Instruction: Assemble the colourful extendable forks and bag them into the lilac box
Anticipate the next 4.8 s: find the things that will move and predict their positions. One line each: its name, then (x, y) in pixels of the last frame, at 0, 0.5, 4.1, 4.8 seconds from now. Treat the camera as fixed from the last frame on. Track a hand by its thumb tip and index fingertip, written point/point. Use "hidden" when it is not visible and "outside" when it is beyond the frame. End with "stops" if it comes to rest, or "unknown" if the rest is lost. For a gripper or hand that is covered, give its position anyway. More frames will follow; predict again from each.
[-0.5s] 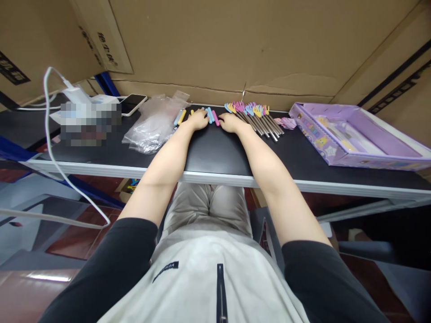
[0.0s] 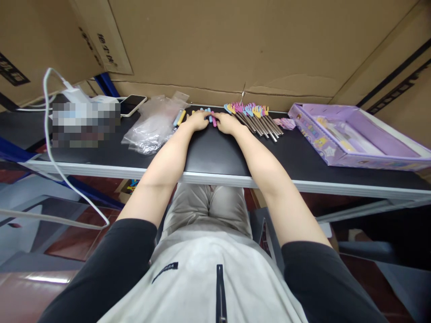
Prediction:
pink fork handle: (214, 119) (214, 121) (210, 110) (209, 112)
right hand: (218, 121)/(211, 120) (216, 122)/(210, 123) (245, 84)/(248, 97) (244, 85)/(247, 98)

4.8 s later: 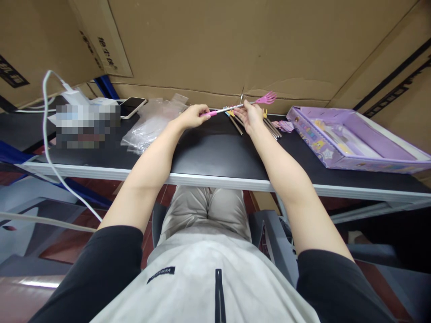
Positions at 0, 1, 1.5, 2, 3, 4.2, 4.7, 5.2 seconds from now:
pink fork handle: (208, 115) (209, 112) (212, 112) (214, 112) (202, 108) (202, 108) (201, 105) (180, 100)
pink fork with telescopic metal shaft: (245, 105) (243, 103) (239, 104) (239, 104) (228, 106) (228, 106) (231, 102) (236, 99)
left hand: (209, 117)/(208, 118) (213, 113)/(212, 115) (218, 113)/(216, 116) (218, 112)/(216, 117) (206, 110)/(208, 110) (207, 109)/(210, 111) (207, 105)/(208, 107) (190, 98)/(188, 102)
right hand: (242, 89)/(245, 101) (237, 90)/(239, 104) (225, 91)/(231, 108) (221, 92)/(230, 108) (226, 95)/(231, 106) (225, 96)/(231, 108) (235, 93)/(242, 102) (265, 93)/(271, 101)

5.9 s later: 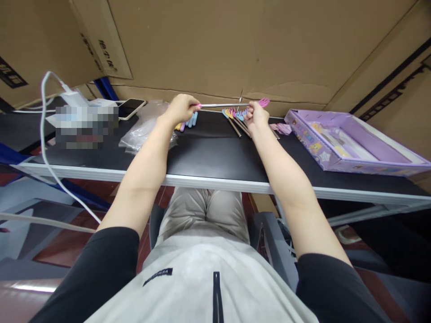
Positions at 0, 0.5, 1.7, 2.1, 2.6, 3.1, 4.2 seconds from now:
pink fork handle: (193, 107) (203, 112) (182, 102) (203, 111) (203, 112) (176, 100) (201, 112)
left hand: (197, 108)/(200, 111) (210, 113)/(210, 117) (190, 103)/(193, 106) (209, 114)/(209, 119) (207, 113)/(209, 115) (183, 100)/(184, 101) (205, 114)/(207, 117)
right hand: (246, 99)/(255, 107) (226, 106)/(232, 111) (270, 99)/(276, 103) (226, 105)/(234, 111) (226, 107)/(232, 113) (258, 95)/(264, 102) (226, 107)/(234, 112)

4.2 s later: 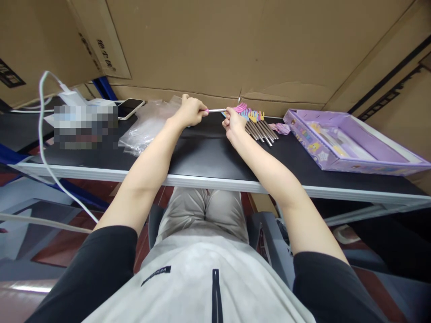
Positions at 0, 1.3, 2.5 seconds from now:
pink fork handle: (201, 112) (207, 128) (217, 135)
pink fork with telescopic metal shaft: (226, 109) (227, 101) (215, 118)
left hand: (204, 113)/(207, 116) (216, 117)/(214, 122) (216, 130)/(219, 131)
right hand: (225, 106)/(233, 112) (222, 106)/(228, 111) (212, 130)/(213, 134)

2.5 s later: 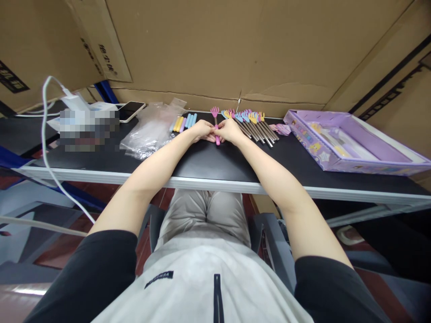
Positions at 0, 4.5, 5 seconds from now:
pink fork handle: (218, 136) (271, 128) (272, 126)
pink fork with telescopic metal shaft: (215, 119) (243, 131) (244, 130)
left hand: (216, 132)/(219, 133) (221, 136)/(225, 126) (219, 137)/(223, 132)
right hand: (213, 132)/(213, 135) (259, 130)/(262, 128) unknown

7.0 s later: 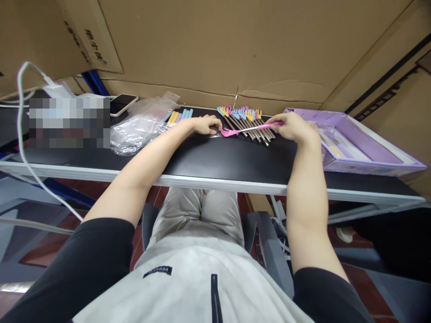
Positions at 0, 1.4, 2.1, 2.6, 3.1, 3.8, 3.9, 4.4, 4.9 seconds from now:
pink fork handle: (275, 124) (276, 123) (276, 124) (275, 124) (274, 125) (270, 124) (267, 125) (253, 129) (241, 133)
pink fork with telescopic metal shaft: (243, 130) (243, 128) (243, 130) (242, 129) (241, 130) (238, 128) (236, 129) (227, 130) (217, 129)
clear plastic bag: (191, 130) (191, 129) (191, 130) (190, 129) (191, 130) (197, 126) (196, 127) (199, 128) (206, 128)
left hand: (213, 134)/(219, 132) (215, 132)/(219, 130) (218, 135)/(219, 132) (215, 133)/(216, 132) (219, 136)/(215, 136) (219, 129)/(215, 131) (217, 128)/(214, 131) (215, 128)/(212, 130) (212, 127)/(210, 125)
right hand: (271, 127)/(264, 126) (266, 124)/(263, 125) (270, 127)/(263, 127) (270, 127)/(263, 126) (265, 126)/(263, 125) (259, 126)/(258, 125) (256, 127)/(256, 126) (244, 130)/(248, 131) (235, 134)/(242, 135)

